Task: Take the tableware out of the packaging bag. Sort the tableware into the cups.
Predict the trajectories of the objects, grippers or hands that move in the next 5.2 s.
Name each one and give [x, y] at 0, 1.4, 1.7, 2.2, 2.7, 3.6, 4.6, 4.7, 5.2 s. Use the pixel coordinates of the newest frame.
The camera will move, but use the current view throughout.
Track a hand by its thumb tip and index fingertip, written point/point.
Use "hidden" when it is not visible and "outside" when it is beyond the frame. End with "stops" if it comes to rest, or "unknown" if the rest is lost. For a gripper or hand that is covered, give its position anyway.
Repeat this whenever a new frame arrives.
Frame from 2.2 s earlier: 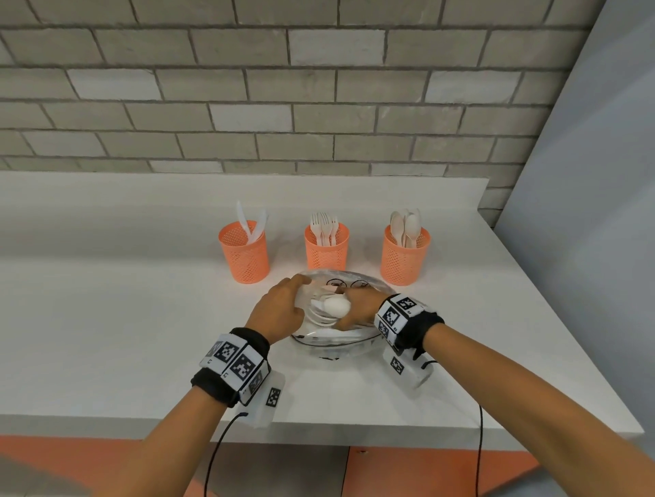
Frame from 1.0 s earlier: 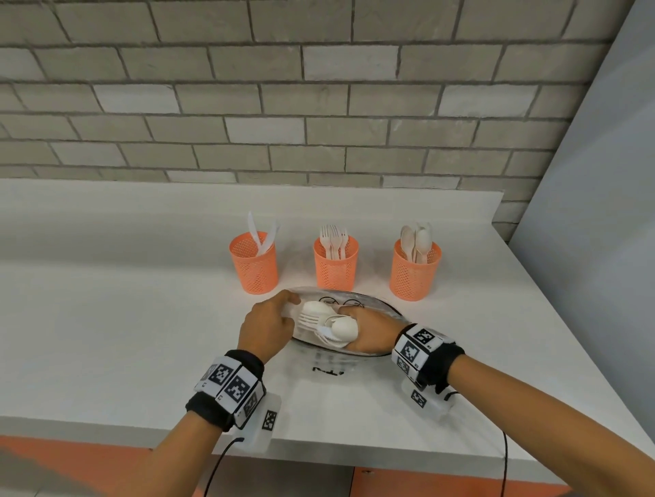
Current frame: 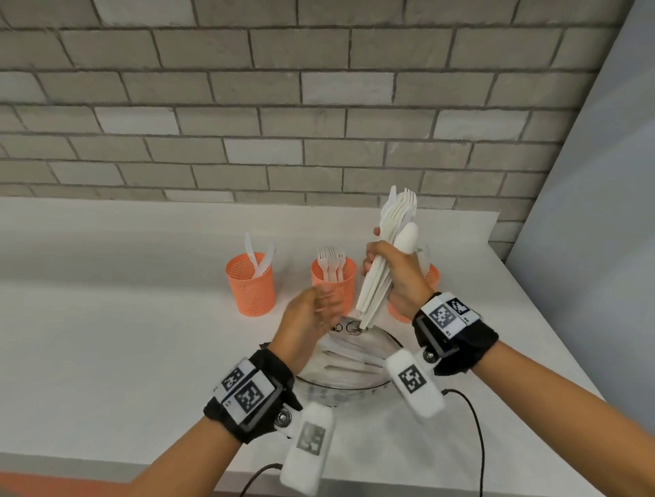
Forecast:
bunch of white plastic cutlery: [387, 256] [384, 281] [382, 298] [386, 313] [384, 312] [388, 316] [376, 304] stops
pair of white plastic knives: hidden [365, 238] [357, 255] [344, 271] [349, 249] [327, 234] [254, 252] [265, 261] [265, 261]
left hand: [321, 287]/[338, 291] [347, 255]/[353, 253] [358, 252]/[357, 256] [339, 243]/[344, 248] [381, 254]/[373, 264] [318, 205]/[335, 223] [258, 242]/[250, 242] [261, 238]/[244, 234] [371, 278]/[358, 287]
right hand: [366, 247]/[372, 234] [359, 291]/[361, 286] [355, 309]/[356, 301] [359, 320]/[364, 319] [361, 323]/[368, 314] [361, 318]/[367, 318] [352, 299]/[356, 299] [351, 299]/[355, 300] [352, 306]/[359, 303]

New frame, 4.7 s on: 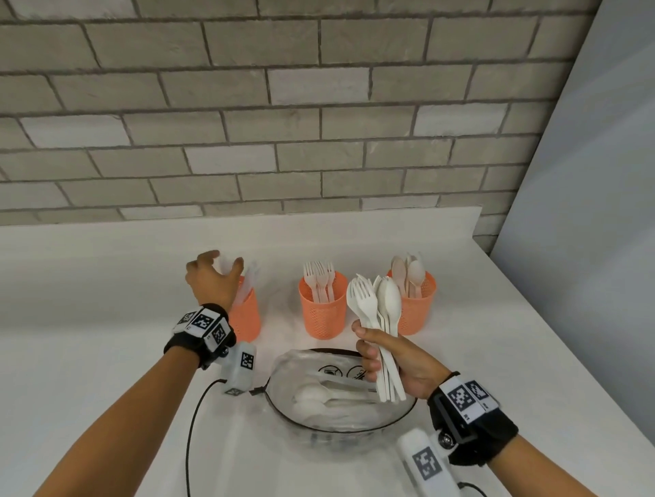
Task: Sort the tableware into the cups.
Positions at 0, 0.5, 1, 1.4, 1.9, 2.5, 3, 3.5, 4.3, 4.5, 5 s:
bunch of white plastic cutlery: [381, 332] [384, 330] [395, 349] [406, 356] [407, 354] [410, 354] [409, 358] [417, 362] [414, 356] [423, 355] [416, 351]
bunch of white plastic forks: hidden hidden hidden [436, 401] [415, 396] [415, 382] [392, 388] [414, 400] [373, 377] [374, 366] [427, 367]
left hand: [238, 261]/[218, 256] [371, 303]/[358, 314] [386, 319]/[371, 338] [367, 304]/[375, 325] [378, 319]/[375, 335] [368, 304]/[376, 310] [362, 306]/[359, 314] [370, 315]/[376, 320] [331, 301]/[346, 306] [327, 287]/[332, 299] [377, 296]/[381, 312]
right hand: [351, 328]/[356, 329] [352, 334]/[360, 330] [362, 355]/[365, 350] [381, 337]/[367, 342] [379, 348]/[372, 342] [384, 345]/[366, 336] [378, 351]/[366, 338] [389, 343]/[373, 345] [385, 347]/[370, 340] [396, 345]/[377, 333] [395, 333]/[371, 331]

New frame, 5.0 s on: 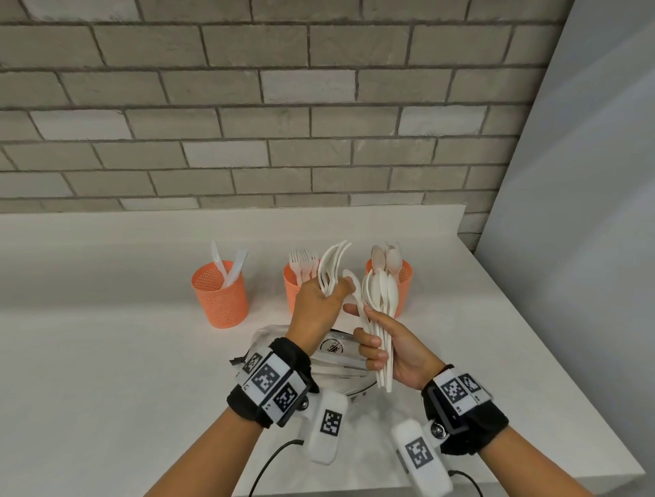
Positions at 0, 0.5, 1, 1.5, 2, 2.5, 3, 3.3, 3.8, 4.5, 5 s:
bunch of white plastic cutlery: [382, 324] [388, 313] [382, 313] [383, 314] [382, 320] [386, 333] [383, 335] [385, 332] [385, 330] [390, 333] [406, 287]
bunch of white plastic forks: [330, 277] [283, 198] [305, 252] [303, 263] stops
pair of white plastic forks: hidden hidden hidden hidden hidden [344, 283] [343, 255] [352, 269] [341, 263] [331, 251] [282, 243]
left hand: [348, 274]/[350, 287] [299, 199]/[305, 216] [317, 254]/[308, 236] [315, 245]/[311, 237] [366, 278]/[360, 287] [335, 259]/[334, 262] [360, 262]/[360, 264] [362, 277]/[361, 282] [360, 265]/[349, 276] [331, 234]/[340, 235] [297, 223]/[293, 228]
right hand: [363, 307]/[343, 306] [369, 302]/[358, 299] [364, 301]/[353, 299] [372, 297]/[347, 292] [365, 303]/[350, 301] [366, 323]/[359, 325] [365, 333]/[345, 336] [368, 318]/[350, 331] [369, 316]/[366, 336] [361, 343]/[355, 338] [380, 291]/[397, 303]

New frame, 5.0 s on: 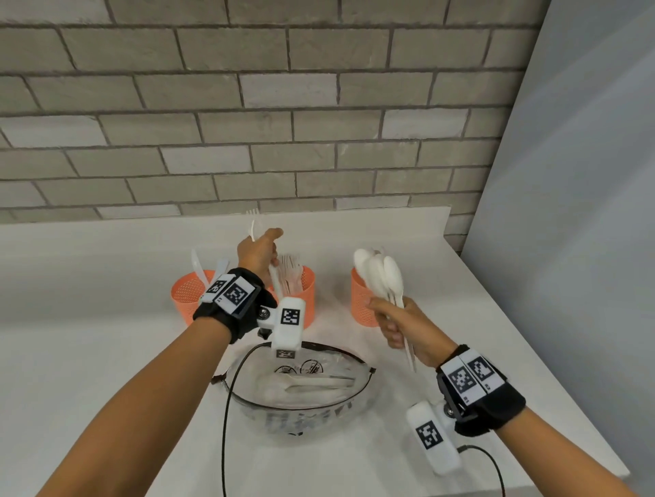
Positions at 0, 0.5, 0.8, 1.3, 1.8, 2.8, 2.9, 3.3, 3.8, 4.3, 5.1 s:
clear packaging bag with black trim: [300, 389] [300, 389] [300, 389] [300, 389] [300, 389] [297, 387] [296, 388] [297, 375] [296, 376] [295, 381] [297, 376]
bunch of white plastic cutlery: [389, 295] [405, 240] [394, 254] [379, 266] [373, 270] stops
pair of white plastic forks: [263, 251] [273, 234] [279, 245] [294, 264] hidden hidden hidden hidden hidden hidden hidden
large bunch of white plastic cutlery: [309, 385] [309, 385] [309, 385] [309, 385] [309, 385] [309, 385] [309, 385] [280, 363] [289, 360] [285, 366] [283, 362]
left hand: [279, 231]/[275, 236] [284, 212]/[285, 235] [292, 235]/[287, 253] [290, 258]/[286, 248] [295, 255]/[291, 252] [262, 374]/[265, 353] [265, 381]/[261, 341] [251, 377]/[263, 325] [253, 374]/[265, 325] [251, 380]/[262, 333] [229, 361]/[251, 341]
right hand: [363, 299]/[380, 312] [388, 231]/[384, 233] [373, 247]/[385, 249] [367, 267]/[386, 247] [368, 254]/[369, 248] [302, 408]/[299, 367] [300, 415]/[300, 356] [289, 381]/[296, 334] [292, 382]/[301, 342] [287, 389]/[299, 350] [306, 380]/[301, 357]

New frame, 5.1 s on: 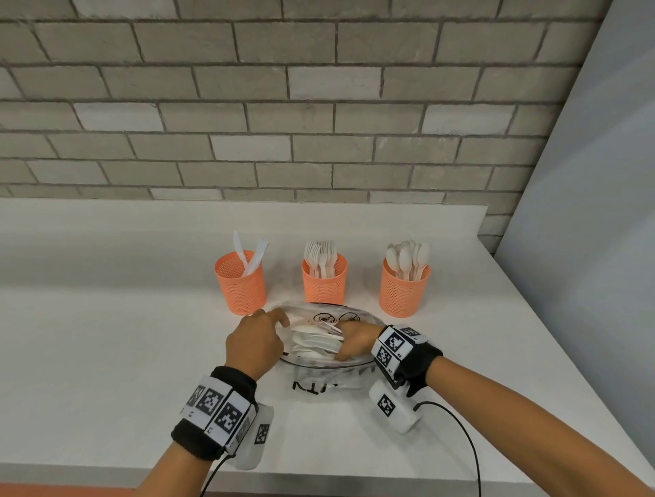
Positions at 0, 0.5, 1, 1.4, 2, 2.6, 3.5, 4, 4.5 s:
clear packaging bag with black trim: [327, 353] [325, 347] [324, 342] [325, 344] [323, 347] [362, 342] stops
large bunch of white plastic cutlery: [315, 339] [315, 338] [315, 334] [313, 326] [306, 332] [346, 245] [354, 242] [367, 242] [376, 269]
bunch of white plastic knives: hidden hidden hidden hidden hidden hidden [347, 237] [353, 243] [358, 263]
left hand: [266, 333]/[286, 317] [267, 335]/[284, 311] [265, 345]/[280, 310] [275, 335]/[284, 311] [272, 328]/[283, 311] [285, 278]/[298, 271] [339, 264]/[360, 259] [339, 269]/[351, 267] [356, 237]/[345, 233]
right hand: [335, 359]/[330, 338] [333, 355]/[327, 343] [328, 353]/[324, 337] [319, 350]/[317, 326] [306, 360]/[299, 325] [325, 232]/[325, 237] [321, 260]/[337, 242] [338, 250]/[351, 238] [343, 278]/[357, 261]

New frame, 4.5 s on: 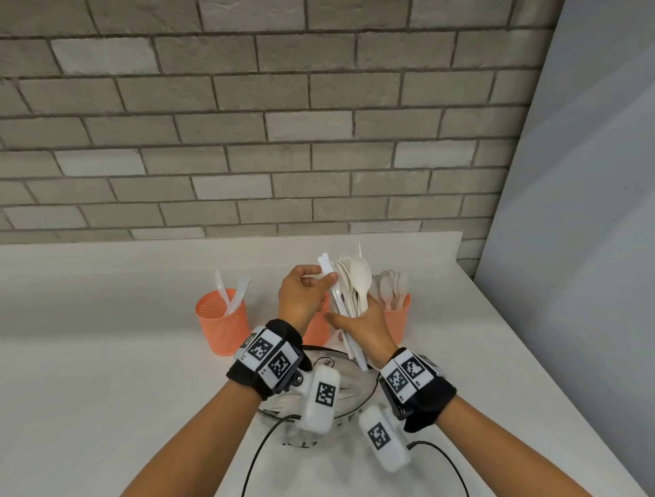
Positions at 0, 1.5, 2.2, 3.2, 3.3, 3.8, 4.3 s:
large bunch of white plastic cutlery: [354, 303] [354, 303] [343, 304] stops
bunch of white plastic knives: [338, 297] [341, 270] [310, 244] [210, 278] [218, 290] [223, 293] [223, 293]
left hand: [334, 272]/[323, 268] [339, 256]/[336, 262] [296, 218]/[311, 230] [220, 257]/[221, 273] [228, 266]/[224, 277] [213, 277]/[203, 289] [273, 242]/[273, 235]
right hand: [324, 314]/[336, 296] [355, 321]/[363, 306] [341, 322]/[351, 310] [319, 310]/[321, 309] [320, 310]/[319, 309] [321, 310]/[322, 311] [319, 317]/[322, 315]

